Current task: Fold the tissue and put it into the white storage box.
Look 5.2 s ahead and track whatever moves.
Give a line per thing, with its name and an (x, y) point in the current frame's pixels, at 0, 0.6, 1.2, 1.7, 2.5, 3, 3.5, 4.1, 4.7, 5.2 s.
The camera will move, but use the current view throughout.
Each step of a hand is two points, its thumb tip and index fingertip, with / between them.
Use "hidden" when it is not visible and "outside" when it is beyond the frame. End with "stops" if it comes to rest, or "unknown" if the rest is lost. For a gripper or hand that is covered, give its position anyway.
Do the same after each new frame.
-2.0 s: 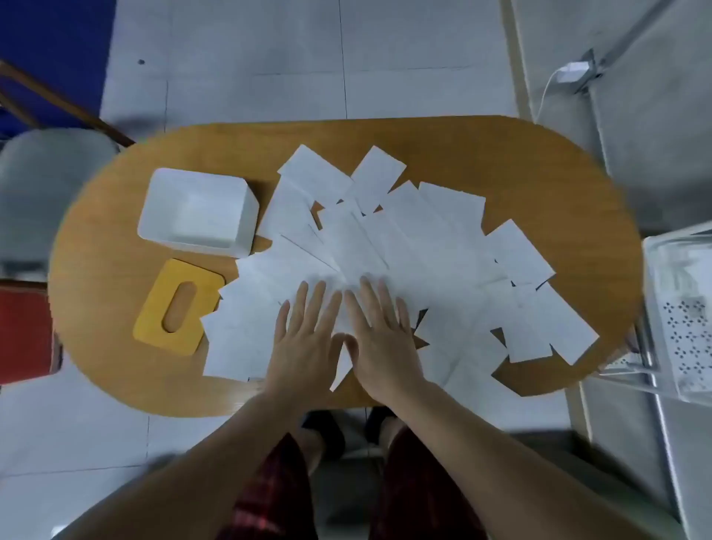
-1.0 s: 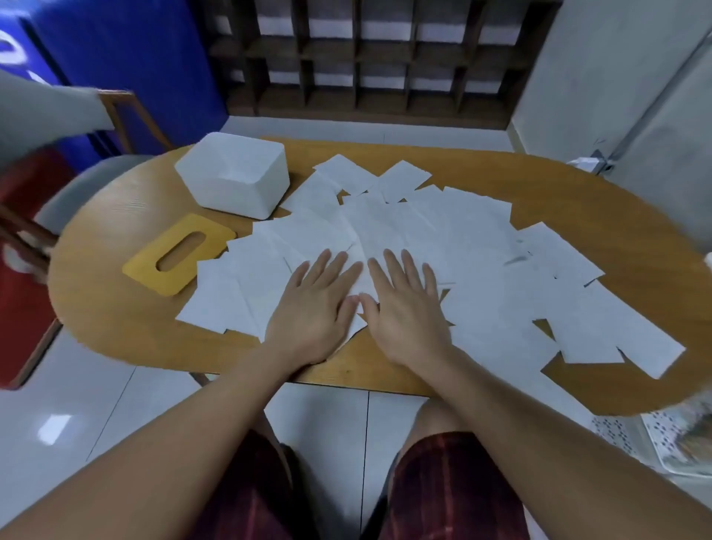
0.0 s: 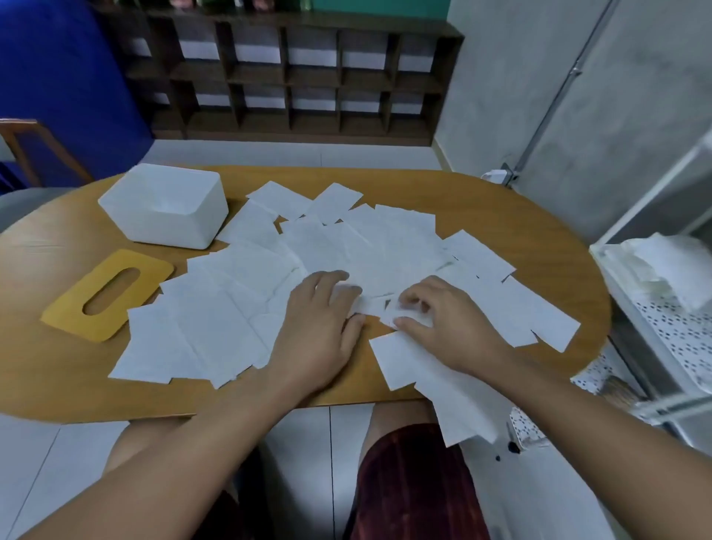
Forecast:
small stack of white tissues: (414, 316) (455, 350) (430, 337) (314, 330) (328, 334) (328, 334) (370, 338) (327, 334) (323, 342) (323, 342)
left hand: (356, 313)/(355, 293) (440, 358)/(438, 335) (390, 311)/(385, 322) (279, 317)/(275, 295) (436, 405)/(460, 382) (460, 341)/(459, 349) (335, 315)/(337, 323) (288, 319)/(288, 305) (296, 278)/(305, 271) (295, 278)/(303, 266)
right hand: (397, 319)/(401, 307) (442, 372)/(460, 360) (433, 361)/(441, 332) (395, 405)/(425, 365) (456, 385)/(466, 378) (464, 356)/(467, 350) (397, 304)/(397, 310) (345, 320)/(350, 307) (324, 261)/(337, 243) (316, 253)/(320, 254)

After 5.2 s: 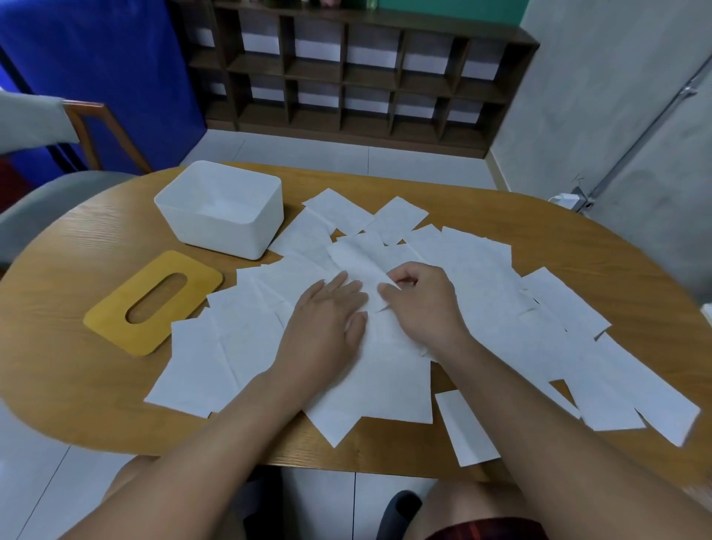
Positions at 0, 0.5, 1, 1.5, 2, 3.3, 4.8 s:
small stack of white tissues: (384, 387) (384, 387) (384, 379) (384, 378) (362, 348) (345, 316) (228, 202)
left hand: (358, 309)/(367, 295) (353, 303)/(328, 280) (365, 368)/(353, 324) (367, 375)/(362, 355) (345, 354)/(331, 307) (309, 296)/(303, 261) (188, 194)/(194, 189)
right hand: (384, 282)/(387, 284) (405, 348)/(402, 320) (412, 379)/(428, 346) (414, 389)/(431, 343) (387, 359)/(383, 339) (366, 312)/(369, 306) (258, 191)/(255, 190)

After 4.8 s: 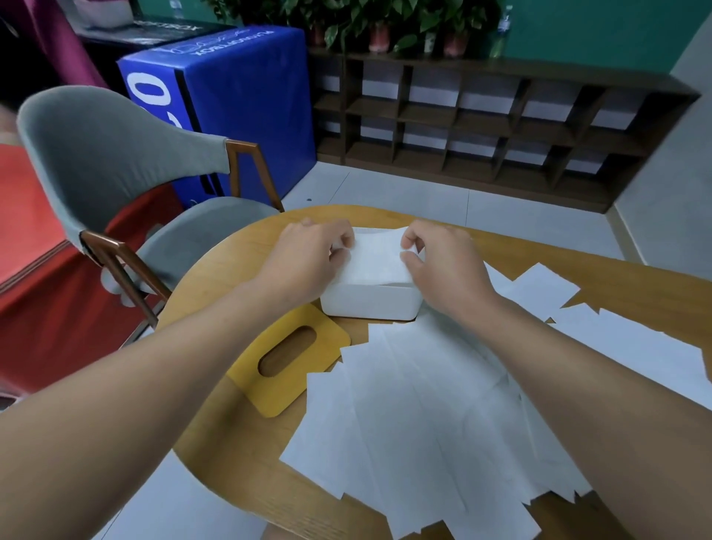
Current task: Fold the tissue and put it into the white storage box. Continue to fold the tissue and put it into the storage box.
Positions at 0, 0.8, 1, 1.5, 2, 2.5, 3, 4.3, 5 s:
small stack of white tissues: (376, 256) (373, 270) (362, 270) (352, 278) (358, 278) hidden hidden hidden hidden
small stack of white tissues: hidden hidden hidden hidden hidden hidden hidden (497, 473) (482, 480)
left hand: (343, 247)/(350, 242) (347, 245)/(350, 249) (341, 244)/(354, 239) (330, 250)/(346, 230) (346, 254)/(351, 231) (399, 264)/(407, 239) (475, 409)/(489, 373) (459, 437)/(473, 420) (445, 401)/(449, 377)
right hand: (410, 251)/(408, 249) (405, 254)/(402, 252) (376, 260)/(363, 253) (378, 271)/(351, 272) (369, 282)/(348, 264) (432, 288)/(424, 257) (496, 434)/(493, 380) (523, 438)/(527, 430) (474, 372)/(479, 360)

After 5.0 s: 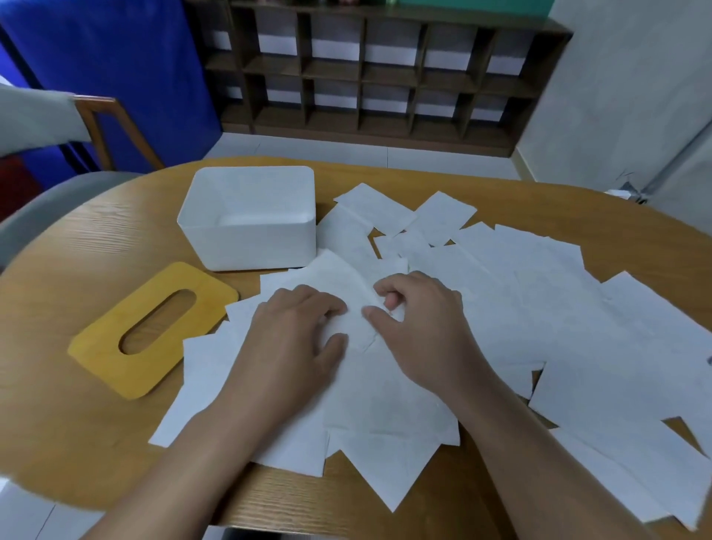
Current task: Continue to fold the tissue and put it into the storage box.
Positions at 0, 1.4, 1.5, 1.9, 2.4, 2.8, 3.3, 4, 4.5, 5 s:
small stack of white tissues: (389, 406) (389, 406) (389, 406) (389, 406) (389, 406) (389, 406) (393, 399) (395, 398) (380, 321) (372, 330)
left hand: (342, 336)/(345, 311) (358, 353)/(361, 338) (329, 333)/(336, 324) (320, 345)/(317, 308) (316, 339)/(306, 290) (312, 285)/(312, 291) (368, 377)/(361, 364) (377, 398)/(356, 374) (355, 322)/(345, 316) (341, 344)/(330, 316)
right hand: (371, 300)/(378, 288) (427, 366)/(435, 363) (423, 363)/(430, 352) (358, 336)/(368, 322) (349, 321)/(352, 327) (411, 298)/(421, 269) (412, 389)/(427, 368) (404, 389)/(406, 365) (408, 330)/(410, 290) (393, 338)/(406, 285)

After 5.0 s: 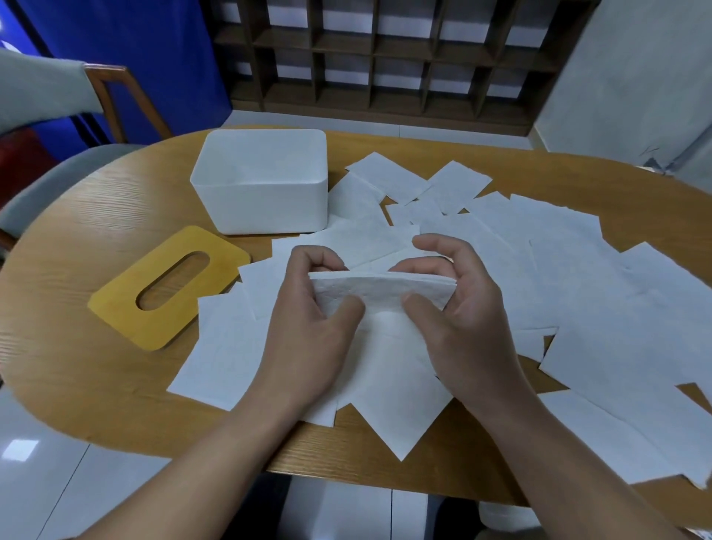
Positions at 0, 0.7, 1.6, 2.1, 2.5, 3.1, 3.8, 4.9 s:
small stack of white tissues: (383, 291) (371, 276) (265, 133) (266, 167) (269, 179) stops
small stack of white tissues: hidden hidden hidden hidden hidden hidden (363, 238) (388, 359)
left hand: (352, 302)/(341, 273) (320, 274)/(310, 265) (199, 145)/(212, 131) (225, 156)/(239, 175) (209, 152)/(220, 158) (332, 263)/(334, 243) (317, 253)/(321, 257) (342, 291)/(329, 252)
right hand: (404, 296)/(419, 243) (409, 282)/(436, 259) (316, 131)/(313, 128) (286, 156)/(295, 174) (301, 152)/(300, 166) (355, 255)/(354, 245) (396, 279)/(398, 256) (388, 289)/(391, 277)

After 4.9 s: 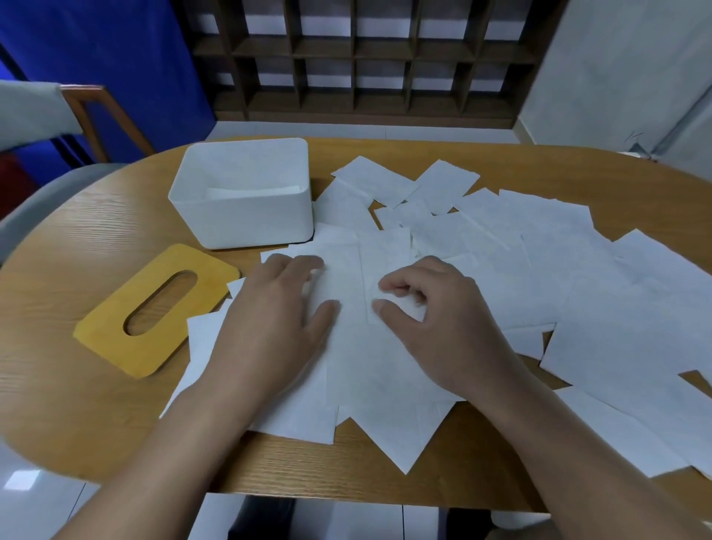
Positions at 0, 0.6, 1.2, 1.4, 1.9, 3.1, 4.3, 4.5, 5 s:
small stack of white tissues: (389, 365) (389, 365) (389, 365) (389, 365) (393, 361) (403, 369) (396, 369) (397, 369) (388, 330)
left hand: (335, 301)/(319, 262) (341, 296)/(316, 230) (347, 279)/(310, 200) (344, 275)/(322, 226) (357, 323)/(359, 307) (395, 289)/(391, 286) (371, 365)/(354, 325) (380, 377)/(358, 326) (374, 348)/(352, 324)
right hand: (381, 296)/(384, 284) (353, 301)/(358, 277) (382, 267)/(372, 278) (386, 282)/(376, 256) (405, 332)/(409, 306) (421, 295)/(405, 270) (429, 337)/(435, 324) (419, 353)/(417, 321) (418, 325)/(424, 326)

